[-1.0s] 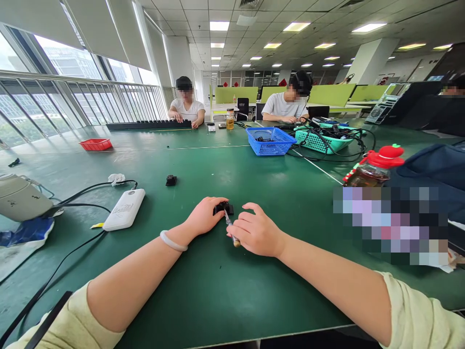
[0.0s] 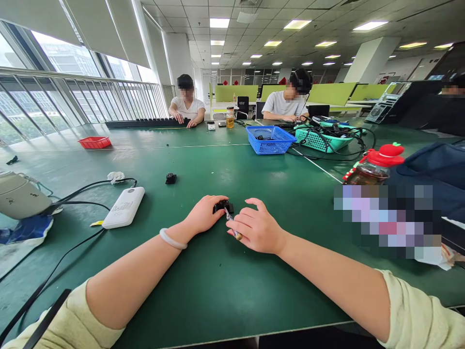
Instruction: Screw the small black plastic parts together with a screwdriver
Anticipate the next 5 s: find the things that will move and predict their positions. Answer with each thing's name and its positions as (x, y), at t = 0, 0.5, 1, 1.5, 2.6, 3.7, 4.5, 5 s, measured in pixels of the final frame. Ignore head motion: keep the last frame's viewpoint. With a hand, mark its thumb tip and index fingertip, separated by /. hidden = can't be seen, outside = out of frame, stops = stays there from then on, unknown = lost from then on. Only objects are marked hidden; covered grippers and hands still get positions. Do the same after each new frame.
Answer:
small screwdriver with silver handle: (233, 225) (234, 223) (237, 224) (239, 220) (256, 195) (257, 197) (241, 229) (243, 219)
left hand: (222, 210)/(229, 199) (223, 210)/(228, 198) (224, 210)/(229, 201) (224, 210)/(228, 201) (228, 216)/(233, 208) (228, 216)/(233, 207) (227, 215)/(230, 205) (228, 215)/(232, 198)
right hand: (232, 228)/(229, 227) (232, 227)/(230, 225) (234, 227)/(233, 226) (236, 221)/(234, 220) (262, 185)/(259, 190) (262, 184)/(260, 192) (237, 231)/(235, 233) (240, 222)/(236, 222)

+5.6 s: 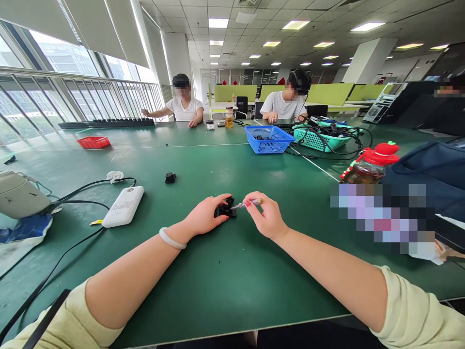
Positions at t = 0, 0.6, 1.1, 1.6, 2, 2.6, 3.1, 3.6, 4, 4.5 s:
small screwdriver with silver handle: (246, 204) (244, 202) (252, 199) (249, 204) (242, 210) (243, 202) (248, 196) (247, 199) (249, 198) (254, 195)
small black plastic parts assembly: (226, 208) (226, 209) (226, 210) (227, 211) (225, 211) (227, 211) (227, 207) (229, 210) (228, 208) (171, 189)
left hand: (227, 218)/(232, 197) (228, 219)/(231, 204) (228, 219)/(232, 205) (229, 222)/(232, 206) (231, 223)/(233, 207) (230, 220)/(234, 206) (220, 201)/(221, 194) (228, 205)/(224, 200) (231, 212)/(236, 205) (176, 192)/(176, 187)
right hand: (246, 201)/(245, 206) (240, 203)/(242, 203) (249, 199)/(257, 185) (244, 206)/(247, 196) (237, 212)/(238, 206) (241, 206)/(240, 201) (249, 198)/(251, 196) (246, 200)/(247, 199) (248, 198)/(251, 196) (252, 195)/(257, 192)

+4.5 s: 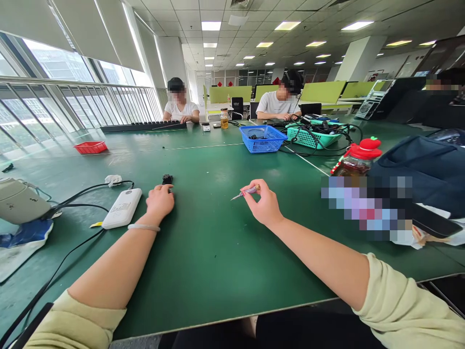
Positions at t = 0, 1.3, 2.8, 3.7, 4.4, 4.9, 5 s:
small black plastic parts assembly: (168, 190) (150, 201) (152, 200) (153, 196) (151, 202) (152, 193) (152, 191)
left hand: (173, 193)/(173, 188) (153, 187)/(147, 191) (156, 190)/(146, 191) (156, 188)/(150, 188) (153, 190)/(142, 190) unknown

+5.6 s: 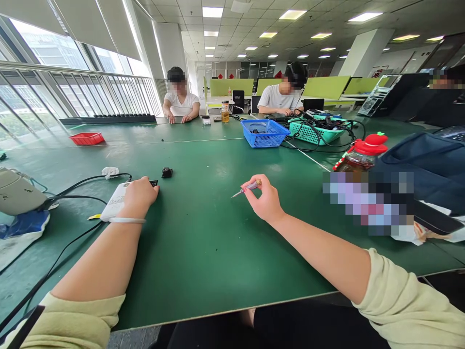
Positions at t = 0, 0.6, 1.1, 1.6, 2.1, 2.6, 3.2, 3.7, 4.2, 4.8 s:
small screwdriver with silver handle: (247, 189) (247, 189) (243, 211) (233, 227) (241, 215) (252, 198) (249, 217) (249, 211) (254, 197) (254, 194)
small black plastic parts assembly: (154, 184) (165, 182) (223, 206) stops
left hand: (157, 187)/(148, 182) (172, 185)/(167, 176) (228, 213)/(231, 194) (225, 212)/(230, 203) (227, 213)/(229, 203) (228, 211)/(229, 201) (227, 210)/(229, 201) (225, 210)/(229, 202) (225, 211)/(229, 197) (225, 211)/(230, 197)
right hand: (245, 188)/(250, 185) (245, 189)/(249, 186) (239, 213)/(241, 213) (230, 231)/(227, 236) (236, 214)/(235, 214) (246, 197)/(246, 202) (240, 224)/(245, 223) (245, 212)/(244, 217) (247, 188)/(248, 201) (247, 184)/(250, 197)

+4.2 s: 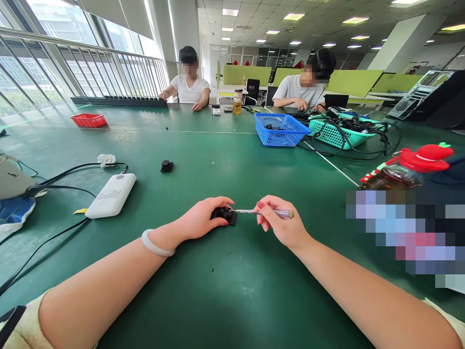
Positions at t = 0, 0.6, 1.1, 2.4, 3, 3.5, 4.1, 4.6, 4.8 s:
small screwdriver with silver handle: (264, 212) (265, 208) (260, 203) (261, 206) (259, 209) (264, 208) (262, 208) (258, 233) (250, 252)
left hand: (227, 221)/(233, 205) (227, 221)/(234, 204) (227, 221)/(234, 203) (225, 228)/(237, 203) (225, 227)/(235, 210) (225, 226)/(232, 216) stops
right hand: (257, 201)/(257, 215) (258, 196)/(259, 211) (258, 188)/(259, 201) (258, 196)/(259, 205) (258, 198)/(261, 207) (262, 197)/(266, 209) (260, 195)/(263, 205) (247, 228)/(253, 242) (238, 248)/(247, 256)

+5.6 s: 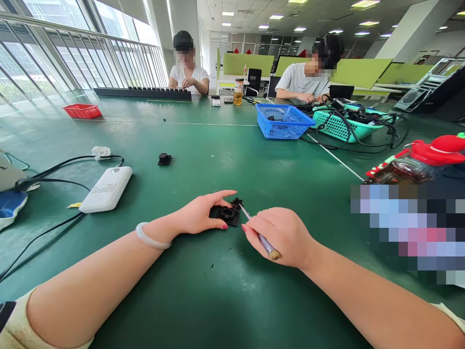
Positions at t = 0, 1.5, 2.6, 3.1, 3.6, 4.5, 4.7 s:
small screwdriver with silver handle: (259, 234) (255, 234) (260, 223) (271, 202) (272, 206) (283, 198) (282, 198)
small black plastic parts assembly: (226, 214) (224, 213) (224, 212) (225, 210) (229, 210) (184, 184) (156, 173)
left hand: (228, 227)/(237, 194) (227, 223)/(234, 205) (228, 218)/(235, 201) (214, 196)/(216, 186) (239, 219)/(243, 193) (189, 188)/(190, 183) (162, 175)/(160, 169)
right hand: (249, 226)/(258, 241) (242, 231)/(247, 241) (250, 217)/(257, 234) (262, 194)/(265, 209) (262, 195)/(267, 212) (276, 187)/(277, 204) (275, 188)/(276, 204)

